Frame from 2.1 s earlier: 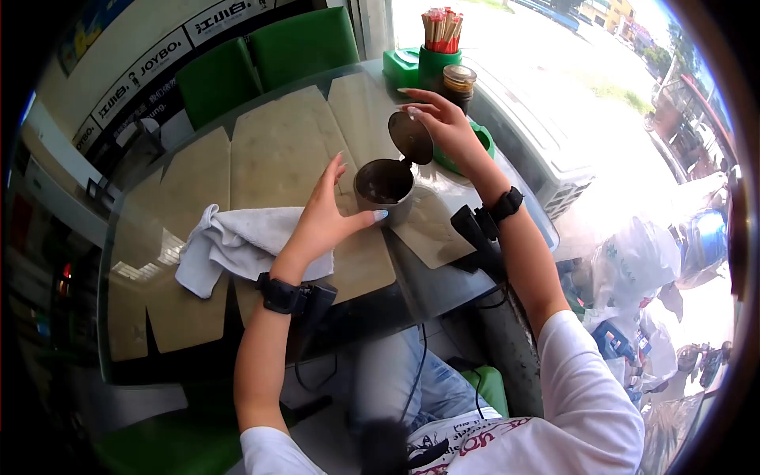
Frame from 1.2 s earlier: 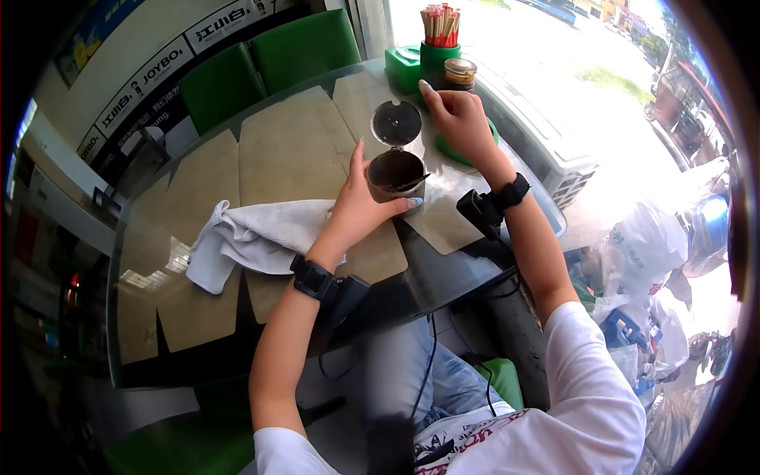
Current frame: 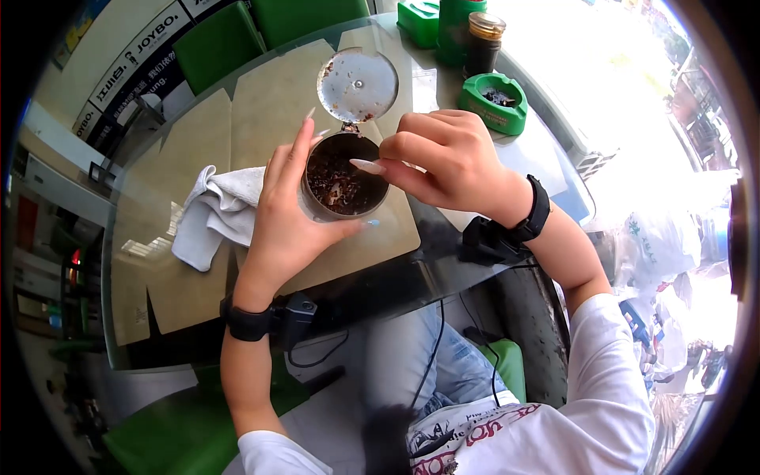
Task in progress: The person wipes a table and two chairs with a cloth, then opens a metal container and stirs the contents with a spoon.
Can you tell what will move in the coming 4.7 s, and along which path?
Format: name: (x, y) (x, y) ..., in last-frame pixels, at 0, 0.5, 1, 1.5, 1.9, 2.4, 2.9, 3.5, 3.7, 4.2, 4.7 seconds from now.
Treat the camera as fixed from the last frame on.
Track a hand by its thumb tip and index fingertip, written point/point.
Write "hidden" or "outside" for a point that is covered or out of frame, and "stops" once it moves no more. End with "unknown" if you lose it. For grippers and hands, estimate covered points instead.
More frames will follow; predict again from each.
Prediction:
metal chili pot with hinged lid: (344, 178) (349, 180) (317, 164) (356, 181) (338, 168) (352, 176) (360, 183) (324, 169) (323, 169) (353, 187) (359, 191)
small metal spoon: (370, 170) (361, 147) (342, 158) (351, 171) (359, 136) (350, 153) (361, 188) (357, 140) (360, 156) (366, 169) (361, 180)
left hand: (356, 221)/(310, 116) (359, 226)/(314, 117) (334, 203)/(276, 103) (374, 226)/(295, 111) (361, 211)/(277, 107) (378, 221)/(296, 114) (383, 227)/(311, 115) (346, 212)/(275, 105) (345, 208)/(271, 103) (370, 231)/(311, 115) (371, 233)/(318, 116)
right hand: (382, 166)/(399, 155) (386, 159)/(394, 148) (377, 178)/(393, 168) (384, 193)/(387, 184) (388, 165)/(395, 156) (387, 168)/(387, 163) (385, 188)/(377, 187) (388, 147)/(392, 139) (387, 156)/(396, 150) (391, 163)/(397, 156) (389, 178)/(398, 172)

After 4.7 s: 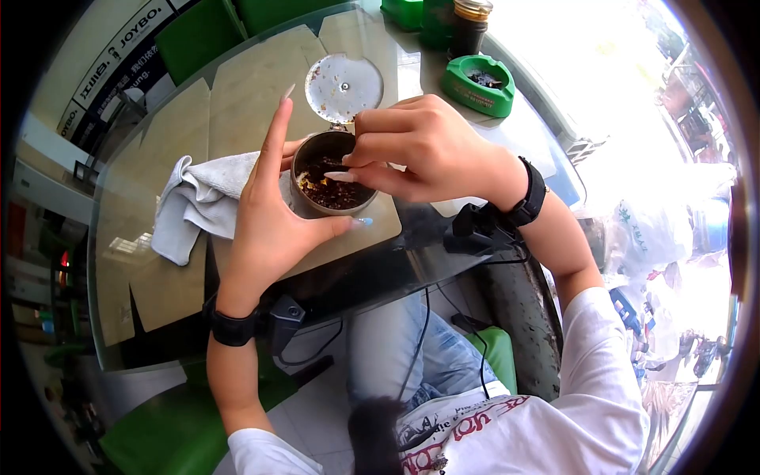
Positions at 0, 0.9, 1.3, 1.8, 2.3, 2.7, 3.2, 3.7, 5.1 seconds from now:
metal chili pot with hinged lid: (332, 176) (332, 166) (335, 166) (322, 160) (328, 161) (330, 160) (325, 156) (339, 162) (311, 146)
small metal spoon: (334, 164) (352, 139) (338, 145) (341, 148) (339, 140) (329, 136) (339, 136) (335, 147) (345, 125)
left hand: (347, 219)/(289, 98) (351, 218)/(282, 91) (352, 215)/(278, 91) (343, 205)/(258, 94) (348, 207)/(265, 92) (348, 206)/(262, 91) (337, 204)/(266, 93) (348, 209)/(279, 94) (328, 191)/(254, 86)
right hand: (363, 160)/(374, 153) (378, 138)/(365, 136) (371, 145)/(363, 144) (364, 151)/(359, 142) (362, 157)/(358, 143) (360, 155)/(353, 141) (368, 157)/(367, 139) (360, 168)/(369, 157) (361, 129)/(384, 124)

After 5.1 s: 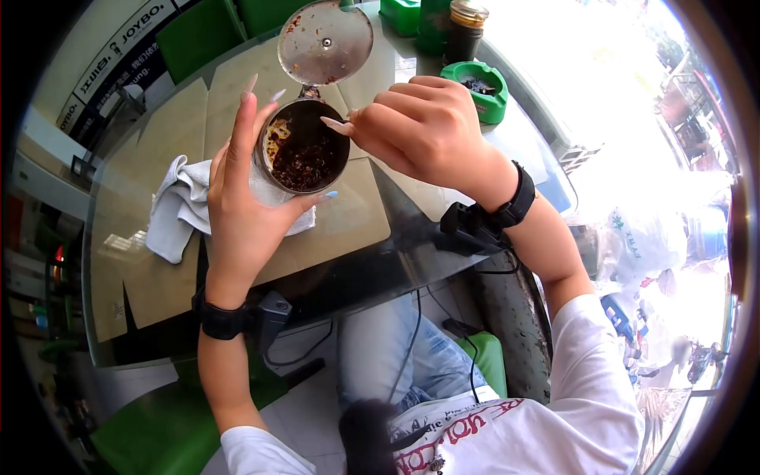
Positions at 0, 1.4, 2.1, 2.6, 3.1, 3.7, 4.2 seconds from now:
small metal spoon: (336, 128) (331, 123) (327, 132) (320, 155) hidden hidden (321, 141)
right hand: (352, 133)/(374, 128) (389, 120)/(389, 121) (358, 131)/(372, 130) (356, 150)/(378, 149) (357, 141)/(381, 140) (359, 142)/(383, 140) (342, 148)/(340, 137)

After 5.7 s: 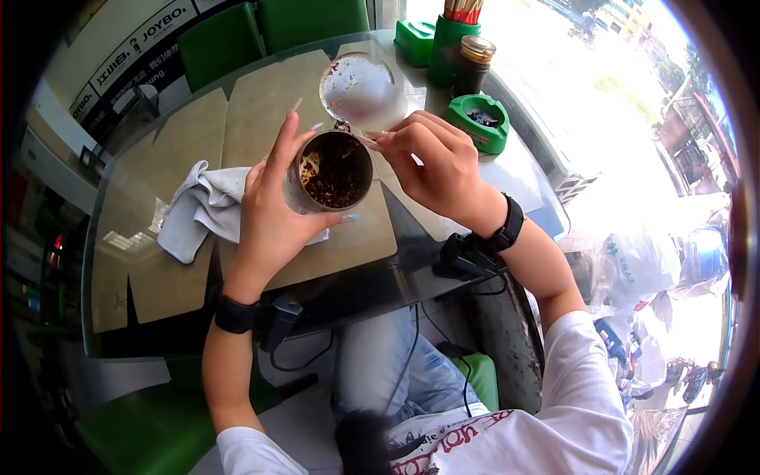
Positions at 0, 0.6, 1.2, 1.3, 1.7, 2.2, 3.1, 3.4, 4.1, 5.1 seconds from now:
metal chili pot with hinged lid: (331, 173) (334, 176) (331, 173) (336, 178) (355, 192) (346, 184) (350, 186) (344, 180) (338, 176) (358, 201)
small metal spoon: (354, 147) (358, 167) (348, 180) (352, 183) (361, 188) (361, 179) (358, 172) (354, 197) (348, 169) (350, 203)
left hand: (342, 217)/(294, 110) (347, 223)/(298, 112) (346, 221)/(284, 108) (348, 226)/(290, 109) (358, 245)/(312, 119) (353, 235)/(304, 117) (358, 238)/(307, 119) (354, 228)/(292, 114) (354, 220)/(284, 107) (361, 250)/(321, 125)
right hand: (375, 154)/(392, 154) (369, 146)/(382, 153) (382, 159)/(387, 164) (388, 161)/(388, 168) (385, 168)/(384, 182) (396, 153)/(397, 162) (384, 180)/(377, 167) (390, 174)/(375, 184) (379, 166)/(375, 169) (381, 193)/(366, 192)

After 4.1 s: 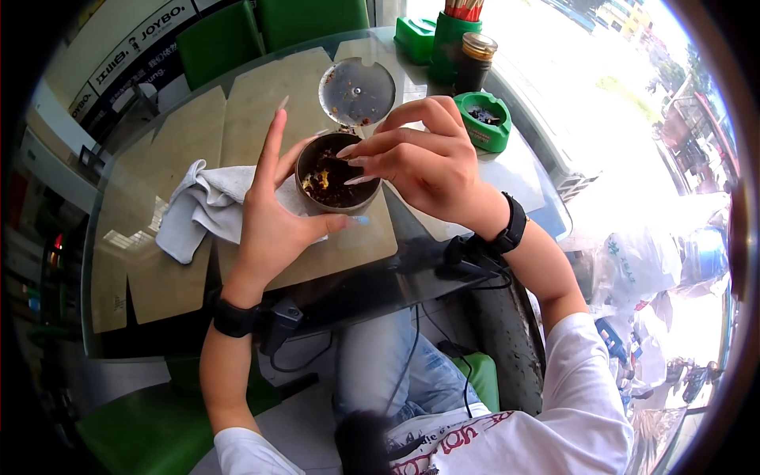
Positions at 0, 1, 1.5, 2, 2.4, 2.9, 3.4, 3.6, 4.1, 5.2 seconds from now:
metal chili pot with hinged lid: (337, 175) (358, 201) (352, 193) (365, 202) (361, 190) (349, 180) (356, 188) (355, 187) (349, 182) hidden
small metal spoon: (348, 167) (350, 203) (352, 182) (358, 194) (364, 205) (374, 198) (358, 188) (363, 183) (342, 169) (337, 173)
left hand: (354, 220)/(282, 105) (361, 251)/(320, 123) (358, 241)/(316, 121) (369, 247)/(345, 141) (362, 241)/(325, 129) (361, 229)/(305, 123) (363, 234)/(319, 124) (364, 235)/(317, 123) (359, 228)/(310, 121) unknown
right hand: (380, 164)/(375, 168) (382, 192)/(366, 192) (376, 177)/(368, 174) (375, 191)/(372, 202) (388, 183)/(394, 194) (391, 162)/(408, 177) (386, 164)/(380, 178) (399, 160)/(387, 174) (377, 168)/(371, 166) (354, 174)/(349, 164)

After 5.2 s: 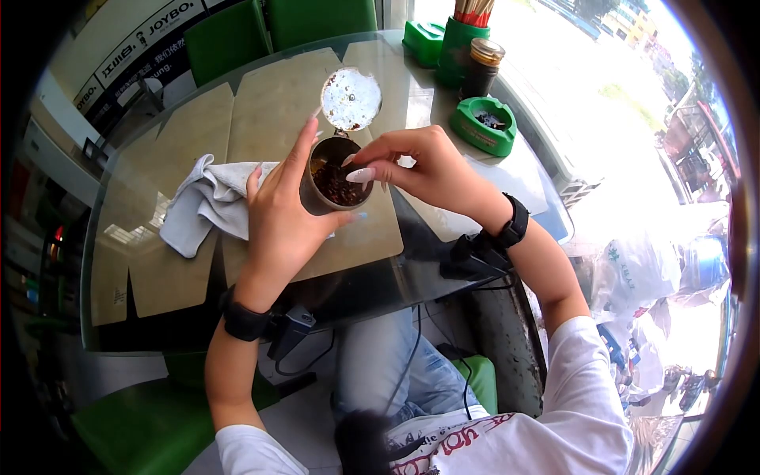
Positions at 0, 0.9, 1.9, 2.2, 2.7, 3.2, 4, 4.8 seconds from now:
small metal spoon: (348, 171) (385, 161) (374, 158) (376, 160) (379, 162) (354, 170) (366, 172) (365, 160)
right hand: (365, 172)/(359, 163) (389, 113)/(393, 135) (377, 137)/(396, 139) (378, 138)/(407, 167) (387, 134)/(410, 157) (371, 172)/(369, 170) (380, 167)/(383, 163) (379, 154)/(390, 146)

